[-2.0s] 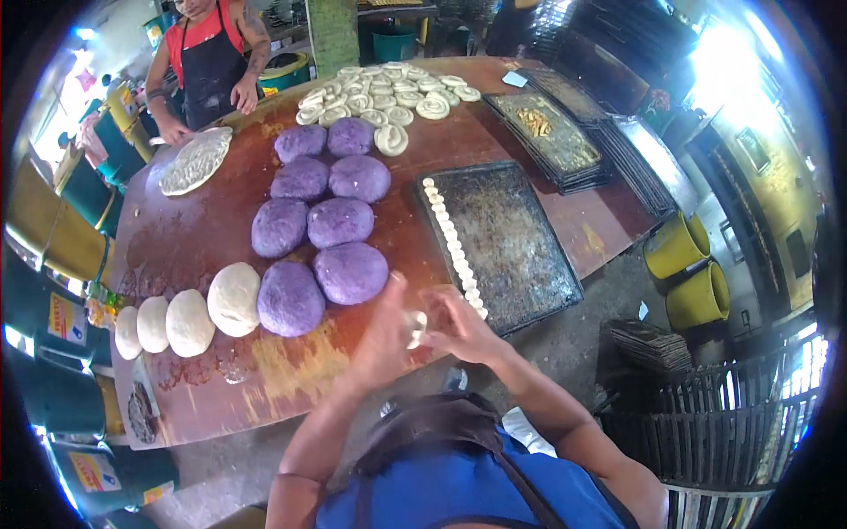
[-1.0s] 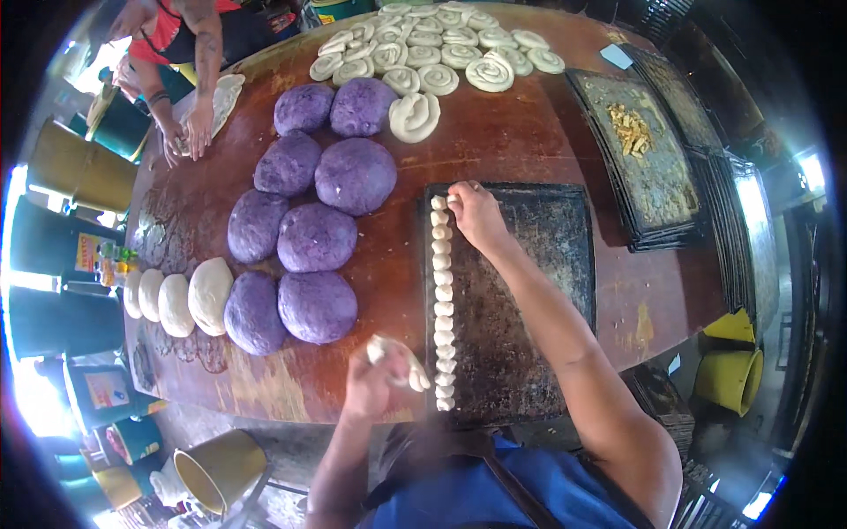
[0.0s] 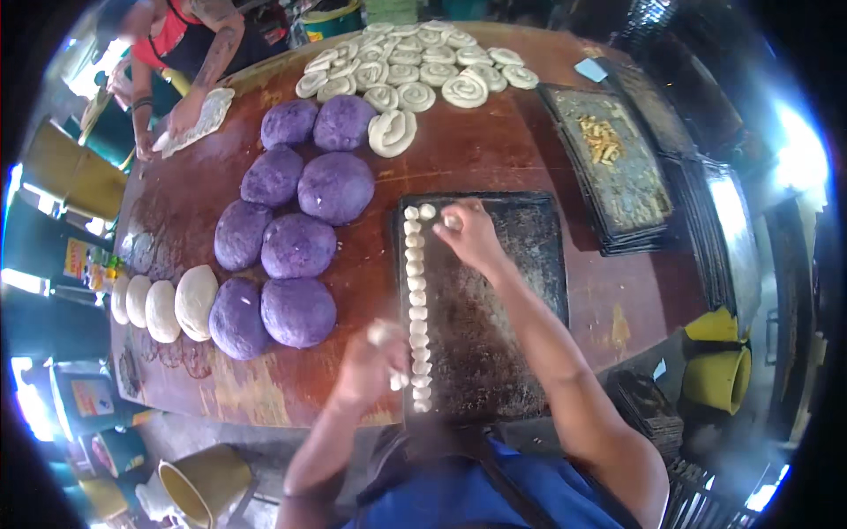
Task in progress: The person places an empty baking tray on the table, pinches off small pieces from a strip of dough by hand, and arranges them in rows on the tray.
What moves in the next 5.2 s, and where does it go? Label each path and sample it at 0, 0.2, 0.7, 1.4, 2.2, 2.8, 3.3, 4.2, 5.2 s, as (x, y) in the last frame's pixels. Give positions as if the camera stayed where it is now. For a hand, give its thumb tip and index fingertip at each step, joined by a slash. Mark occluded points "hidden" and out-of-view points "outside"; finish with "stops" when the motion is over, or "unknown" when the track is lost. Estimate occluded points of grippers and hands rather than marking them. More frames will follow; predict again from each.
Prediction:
white dough strip: (392, 354) (370, 348) (426, 349) (396, 365) (412, 361) (447, 372) (452, 370) (464, 373) (461, 378)
small dough piece: (451, 222) (437, 212) stops
left hand: (376, 335)/(386, 340) (353, 320)/(357, 312) (433, 338)/(444, 332) (381, 317)/(379, 305) (388, 328)/(393, 331) (446, 358)/(444, 313) (456, 352)/(469, 355) (473, 345)/(479, 345) (464, 372)/(470, 327)
right hand: (438, 236)/(442, 231) (432, 223)/(437, 198) (442, 345)/(439, 326) (447, 228)/(449, 209) (452, 305)/(459, 303) (453, 379)/(454, 339) (462, 337)/(471, 335) (474, 371)/(474, 348) (469, 381)/(468, 344)

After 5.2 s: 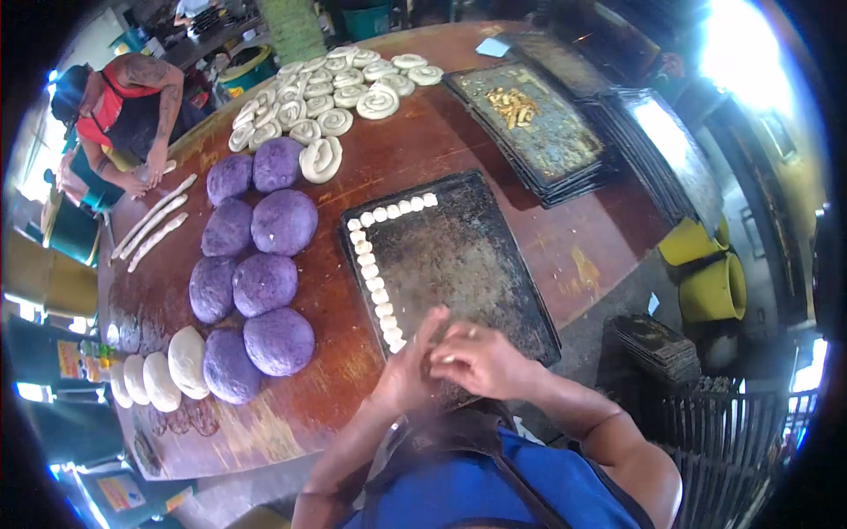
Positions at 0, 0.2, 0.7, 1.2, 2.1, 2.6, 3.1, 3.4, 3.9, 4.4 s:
white dough strip: (431, 357) (434, 351) (410, 321) (431, 352) (386, 327) (437, 362) (423, 296) (439, 291) (395, 333) (450, 343)
left hand: (437, 353)/(426, 308) (443, 327)/(447, 321) (399, 311)/(406, 315) (439, 350)/(423, 305) (379, 313)/(385, 307) (437, 335)/(444, 324) (429, 297)/(432, 281) (414, 298)/(419, 289) (385, 320)/(372, 296) (450, 330)/(458, 325)
right hand: (436, 356)/(423, 322) (444, 335)/(433, 310) (434, 213)/(439, 210) (435, 351)/(424, 315) (441, 202)/(441, 188) (435, 336)/(424, 303) (429, 295)/(416, 275) (433, 284)/(438, 276) (449, 227)/(450, 197) (449, 328)/(455, 308)

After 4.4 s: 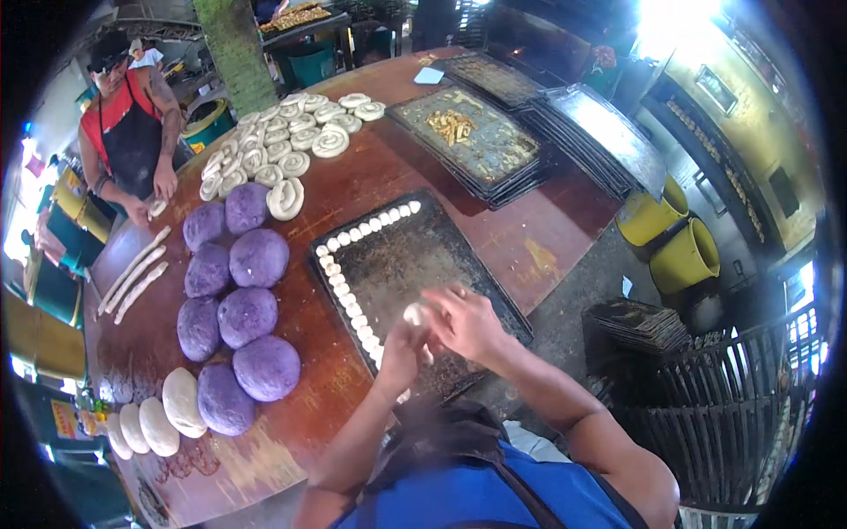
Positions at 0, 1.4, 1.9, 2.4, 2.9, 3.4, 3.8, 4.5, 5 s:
white dough strip: (420, 331) (402, 330) (287, 390) (299, 392) (310, 395) stops
small dough piece: hidden hidden (412, 207) (431, 201) stops
left hand: (421, 326)/(428, 322) (417, 335)/(425, 323) (304, 378)/(301, 372) (366, 391)/(362, 375) (481, 426)/(479, 418) (468, 411)/(464, 409) (473, 402)/(471, 403) (483, 398)/(477, 397) (543, 413)/(555, 411)
right hand: (418, 321)/(419, 303) (404, 313)/(411, 312) (414, 207)/(412, 196) (559, 452)/(564, 447) (531, 506)/(536, 513) (532, 498)/(540, 500) (557, 492)/(556, 493) (563, 468)/(562, 475) (570, 449)/(568, 455)

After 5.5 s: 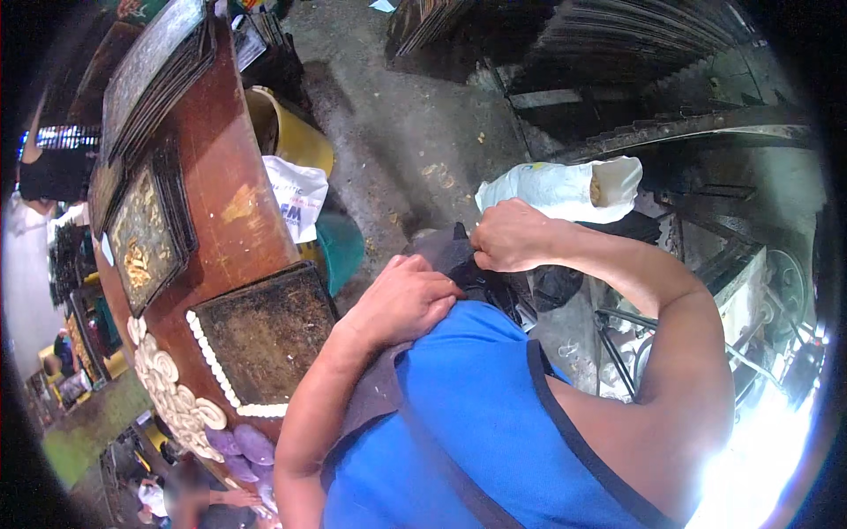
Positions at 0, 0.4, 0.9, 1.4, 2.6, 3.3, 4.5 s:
left hand: (451, 304)/(456, 295) (450, 308)/(461, 297) (445, 304)/(453, 290) (402, 299)/(404, 288) (402, 326)/(399, 320) (404, 319)/(399, 310) (402, 304)/(403, 291)
right hand: (485, 258)/(493, 251) (475, 251)/(489, 242) (464, 245)/(473, 236) (478, 253)/(489, 241) (504, 279)/(517, 268) (518, 273)/(522, 254) (518, 236)/(514, 234)

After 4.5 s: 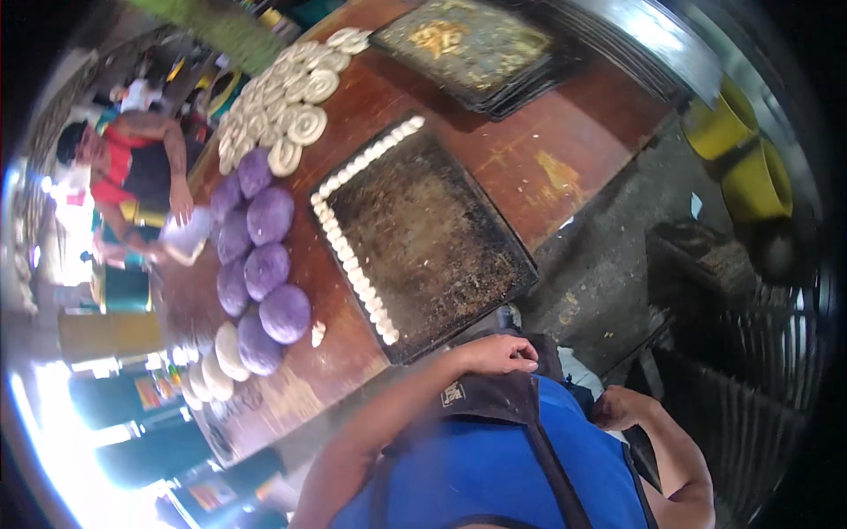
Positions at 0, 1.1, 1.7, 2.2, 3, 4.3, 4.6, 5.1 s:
white dough strip: (318, 333) (338, 321) (355, 362) (342, 376) (339, 359) hidden hidden hidden
coiled white dough rope: hidden (307, 125) (307, 125) (307, 125) (307, 125) (307, 125) (307, 125) (260, 152)
left hand: (533, 368)/(533, 358) (335, 331)/(331, 323) (370, 364)/(381, 362) (352, 375)/(364, 364) (340, 356)/(350, 361) unknown
right hand: (595, 427)/(593, 422) (448, 330)/(452, 323) (362, 376)/(350, 358) (346, 383)/(337, 373) (340, 200)/(337, 192) (348, 219)/(354, 201) (328, 106)/(335, 108) (270, 158)/(271, 140)

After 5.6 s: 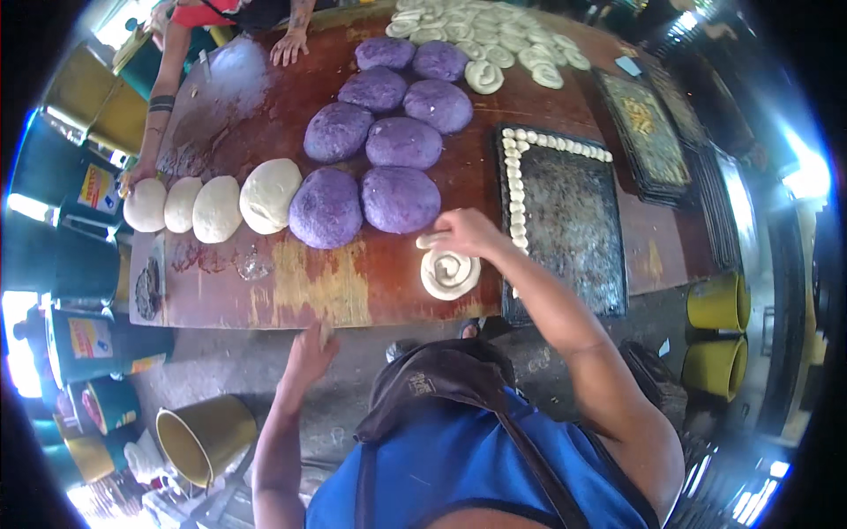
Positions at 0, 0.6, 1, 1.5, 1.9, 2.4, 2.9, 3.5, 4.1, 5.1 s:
coiled white dough rope: (449, 270) (479, 257) (470, 267) (451, 280) (452, 266) (479, 223) (470, 238) (476, 238) (478, 249) (496, 242)
small dough piece: hidden hidden hidden hidden hidden hidden hidden hidden (518, 226) (545, 164)
left hand: (333, 345)/(324, 340) (459, 246)/(449, 227) (499, 268)/(509, 236) (491, 316)/(495, 307) (511, 267)/(519, 264) (489, 227)/(494, 228) (507, 242)/(512, 249) (503, 250)/(508, 258) (517, 252)/(524, 259) (521, 270)/(526, 247)
right hand: (428, 248)/(439, 231) (559, 243)/(554, 233) (531, 261)/(523, 262) (499, 303)/(497, 290) (506, 238)/(515, 228) (516, 164)/(519, 155) (521, 246)/(518, 228) (518, 175)/(522, 170) (522, 259)/(525, 235) (527, 271)/(530, 243)

